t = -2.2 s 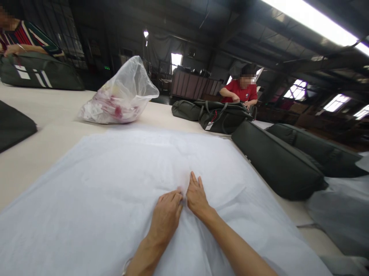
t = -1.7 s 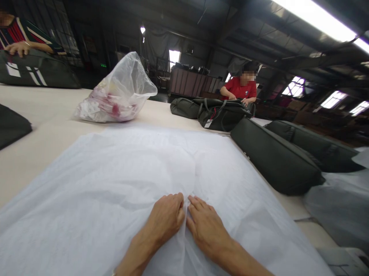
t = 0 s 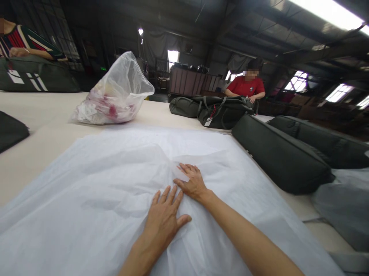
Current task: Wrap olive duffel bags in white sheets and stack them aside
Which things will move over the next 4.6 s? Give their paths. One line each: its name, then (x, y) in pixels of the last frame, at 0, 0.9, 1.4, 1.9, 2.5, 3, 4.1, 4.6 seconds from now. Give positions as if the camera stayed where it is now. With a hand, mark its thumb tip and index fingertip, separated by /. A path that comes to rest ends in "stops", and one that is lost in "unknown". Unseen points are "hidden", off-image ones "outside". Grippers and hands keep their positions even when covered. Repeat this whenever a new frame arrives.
left hand: (188, 215)/(183, 192) (178, 165)/(182, 158) (165, 155)/(164, 154) (163, 152)/(163, 144) (172, 156)/(177, 151) unknown

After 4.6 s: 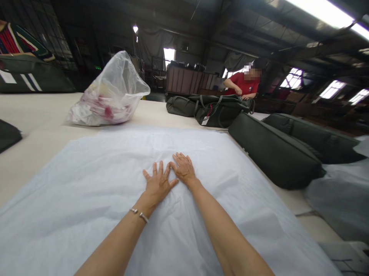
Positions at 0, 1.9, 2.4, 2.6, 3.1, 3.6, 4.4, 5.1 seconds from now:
white translucent wrapping sheet: (164, 215) hidden (159, 237) (148, 232) (151, 221) (152, 213) (152, 213) (144, 261)
right hand: (171, 163)/(172, 156) outside unknown

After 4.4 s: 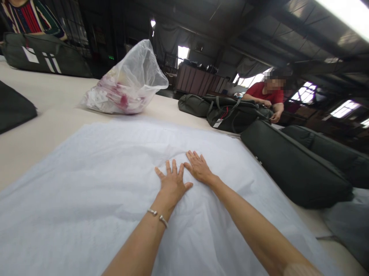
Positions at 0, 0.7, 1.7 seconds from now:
white translucent wrapping sheet: (161, 211) (162, 266) hidden
left hand: (191, 183)/(183, 165) (191, 173)/(183, 157) unknown
right hand: (186, 160)/(188, 150) outside unknown

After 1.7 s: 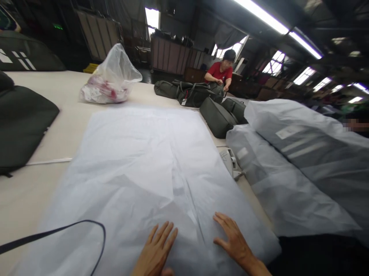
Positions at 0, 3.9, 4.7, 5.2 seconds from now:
white translucent wrapping sheet: (156, 195) (154, 187) (152, 181) (148, 186)
left hand: (170, 272)/(177, 232) (169, 245)/(173, 230) (165, 233)/(173, 216) (166, 257)/(174, 218)
right hand: (215, 233)/(212, 217) (166, 177)/(167, 166) (170, 157)/(170, 150) (173, 178)/(175, 166)

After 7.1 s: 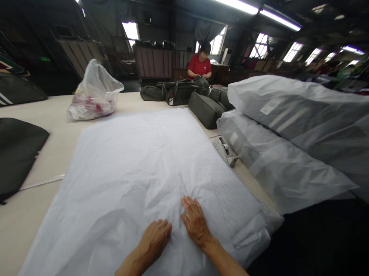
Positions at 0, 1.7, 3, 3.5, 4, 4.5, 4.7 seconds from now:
white translucent wrapping sheet: (144, 192) (151, 197) (148, 201) (144, 203) (143, 204) (147, 198) (147, 199)
left hand: (165, 236)/(168, 236) (169, 247)/(170, 215) (125, 252)/(127, 223) (177, 266)/(180, 270) (104, 239)/(93, 225) (87, 206)/(80, 214) (86, 203)/(82, 212)

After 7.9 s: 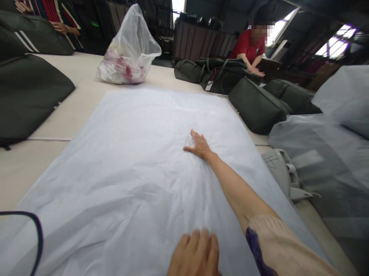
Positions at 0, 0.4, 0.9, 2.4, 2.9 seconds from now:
white translucent wrapping sheet: (161, 188) (164, 189) (165, 190) (171, 174) (162, 162)
left hand: (214, 274)/(218, 236) (203, 243)/(204, 206) (205, 244)/(206, 205) (122, 163)/(111, 152) (94, 140)/(90, 143)
right hand: (183, 148)/(191, 131) (201, 151)/(199, 149) (205, 185)/(199, 164) (242, 157)/(253, 154) (232, 147)/(236, 151)

